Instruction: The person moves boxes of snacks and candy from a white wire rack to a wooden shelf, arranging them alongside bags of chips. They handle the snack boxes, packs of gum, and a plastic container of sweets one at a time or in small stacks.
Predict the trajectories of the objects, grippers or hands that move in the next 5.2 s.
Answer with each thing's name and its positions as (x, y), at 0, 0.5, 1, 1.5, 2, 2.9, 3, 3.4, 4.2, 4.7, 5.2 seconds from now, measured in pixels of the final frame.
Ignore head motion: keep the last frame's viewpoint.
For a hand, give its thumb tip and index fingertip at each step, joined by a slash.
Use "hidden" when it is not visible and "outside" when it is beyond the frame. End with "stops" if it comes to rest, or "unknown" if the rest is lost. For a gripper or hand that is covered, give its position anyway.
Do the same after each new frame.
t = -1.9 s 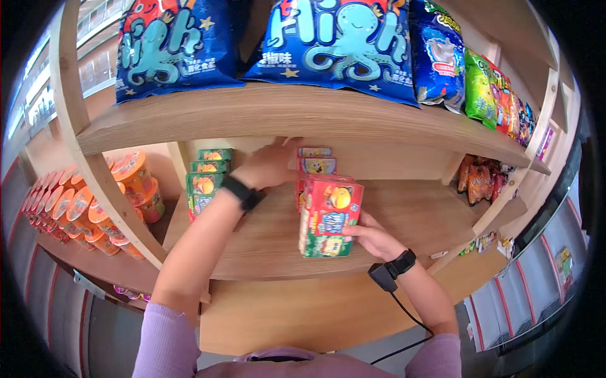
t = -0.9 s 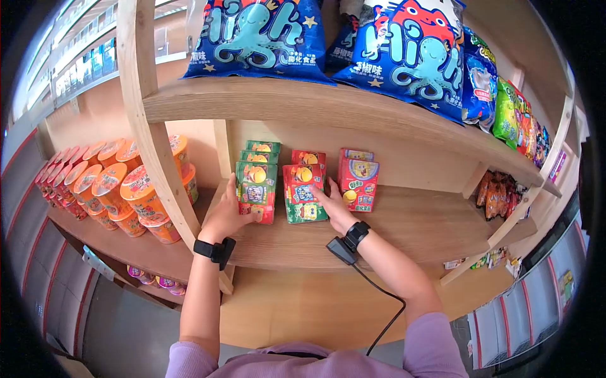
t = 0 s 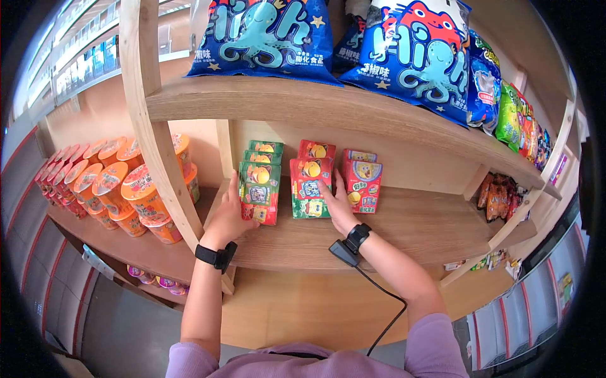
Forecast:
left hand: (256, 226)/(231, 172) (259, 227)/(230, 172) (255, 240)/(225, 188) (260, 253)/(230, 203) (256, 260)/(225, 212) (240, 271)/(209, 228) (240, 272)/(209, 227) (254, 289)/(227, 244) (514, 359)/(523, 340) (527, 334)/(529, 325) (548, 310)/(550, 305)
right hand: (318, 182)/(333, 170) (321, 184)/(330, 176) (324, 183)/(327, 178) (307, 194)/(319, 180) (382, 184)/(395, 169) (350, 194)/(352, 178) (351, 196)/(353, 180) (372, 206)/(381, 197) unknown

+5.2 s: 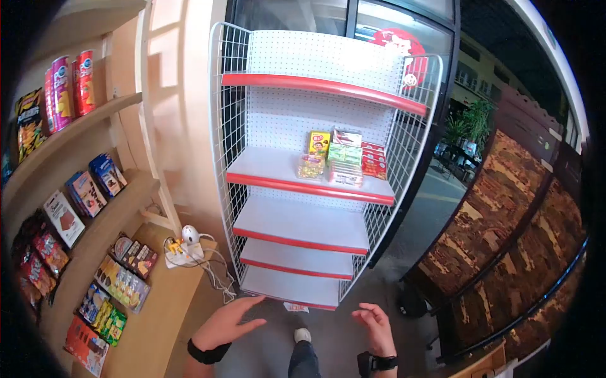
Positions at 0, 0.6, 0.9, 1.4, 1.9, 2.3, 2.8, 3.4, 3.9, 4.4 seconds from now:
yellow snack box: (319, 145) (318, 141) (313, 142) (355, 139) (373, 165) (297, 199) (184, 318) (175, 375) hidden hidden
clear plastic container of sweets: (312, 166) (312, 166) (312, 166) (312, 166) (312, 166) (312, 166) (312, 166) (289, 170) (123, 367) hidden
left hand: (265, 325)/(264, 301) (307, 180)/(307, 162) (306, 175)/(304, 154) (309, 179)/(315, 153) (312, 182)/(314, 158) (296, 211)/(284, 194) (192, 324)/(184, 322) outside unknown
right hand: (365, 312)/(361, 306) (321, 142)/(318, 129) (314, 140)/(309, 131) (368, 151)/(371, 136) (382, 172)/(388, 163) (307, 187)/(299, 180) (311, 162)/(312, 138) (289, 181)/(290, 148) outside/(104, 344) unknown

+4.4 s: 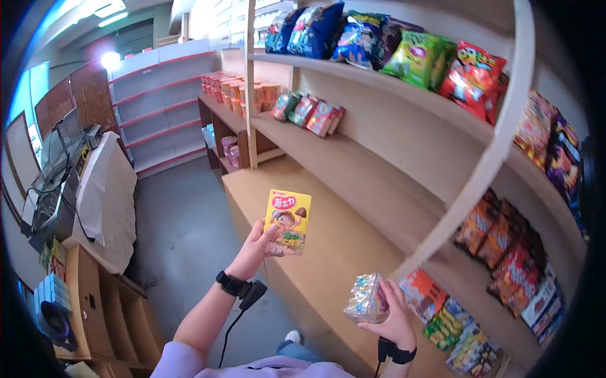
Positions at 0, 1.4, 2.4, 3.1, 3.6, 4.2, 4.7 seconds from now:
yellow snack box: (287, 223) (355, 136) (356, 139) (350, 132) stops
clear plastic container of sweets: (367, 299) (322, 151) (331, 156) (318, 139) (312, 134) (298, 208) (286, 177)
left hand: (273, 226)/(279, 222) (341, 133)/(348, 111) (334, 144)/(358, 125) (334, 135)/(351, 119) (273, 141)/(280, 132) (264, 181)/(269, 180) (279, 188)/(279, 192)
right hand: (361, 326)/(383, 280) (306, 165)/(335, 140) (315, 172)/(342, 145) (311, 153)/(325, 134) (305, 151)/(325, 129) (289, 217)/(312, 210) (276, 198)/(298, 181)

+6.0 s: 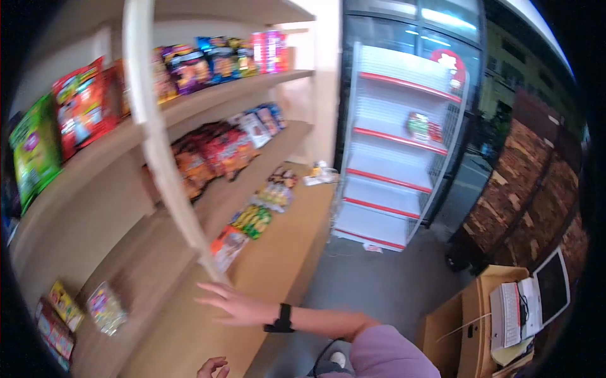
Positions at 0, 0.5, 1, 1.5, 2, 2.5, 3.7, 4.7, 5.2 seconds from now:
green gum multipack: (419, 126) (419, 126) (419, 126) (419, 126) (419, 124) (419, 123) (369, 204) (314, 372) outside
pink candy multipack: (419, 117) (419, 117) (419, 117) (419, 117) (418, 118) (418, 117) (371, 171) (218, 299) (71, 252)
left hand: (226, 369)/(225, 360) (390, 261)/(389, 253) (393, 186)/(392, 185) (411, 126)/(410, 126) (414, 127)/(411, 124) (412, 125)/(412, 122) (372, 209)/(363, 214) (343, 377)/outside outside
right hand: (217, 319)/(198, 298) (431, 252)/(430, 245) (428, 202)/(427, 199) (439, 126)/(438, 125) (422, 120)/(425, 119) (423, 119)/(425, 117) (377, 159)/(373, 160) (208, 270)/(196, 268) (74, 223)/(75, 220)

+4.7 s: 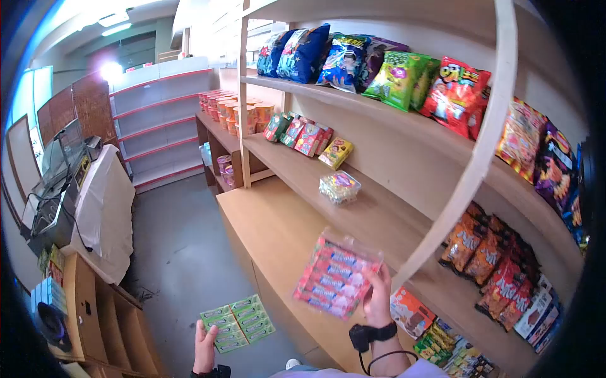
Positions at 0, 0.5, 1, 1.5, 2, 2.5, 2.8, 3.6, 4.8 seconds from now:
green gum multipack: (238, 323) (219, 231) (231, 206) (265, 183) (330, 193) (396, 186) (396, 183) (401, 187) (397, 182)
pink candy multipack: (338, 275) (373, 151) (369, 166) stops
left hand: (214, 331)/(210, 322) (200, 222)/(201, 223) (216, 199)/(216, 195) (251, 168)/(257, 167) (300, 177)/(309, 178) (311, 173)/(319, 156) (309, 174)/(318, 158) (306, 180)/(315, 169) (302, 224)/(310, 206)
right hand: (366, 269)/(370, 259) (393, 147)/(395, 147) (387, 159)/(388, 159) (310, 167)/(323, 156) (346, 193)/(352, 193) (401, 172)/(410, 172) (401, 167)/(407, 159) (411, 181)/(423, 168) (347, 282)/(375, 271)

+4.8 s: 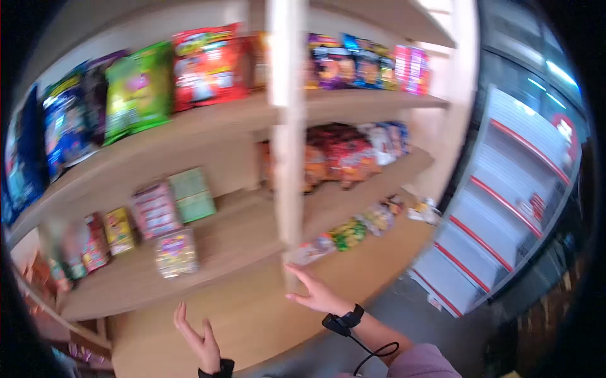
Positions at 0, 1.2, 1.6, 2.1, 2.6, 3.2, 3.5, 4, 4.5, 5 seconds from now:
white UHA candy multipack: (524, 208) (524, 208) (524, 208) (526, 196) (482, 211) (438, 326) (352, 355) (201, 248) (227, 193) (232, 194)
left hand: (203, 322)/(185, 305) (525, 202)/(526, 199) (524, 204)/(515, 196) (525, 193)/(523, 185) (490, 216)/(477, 215) (449, 331)/(427, 342) (367, 364)/(333, 376) (208, 338)/(185, 327) (137, 300)/(131, 290) (123, 281)/(120, 272)
right hand: (287, 295)/(287, 265) (539, 232)/(537, 231) (531, 208)/(534, 214) (528, 204)/(527, 203) (496, 215)/(487, 203) (445, 310)/(423, 312) (362, 346)/(329, 348) (222, 251)/(204, 228) (228, 192)/(219, 173) (230, 178)/(229, 157)

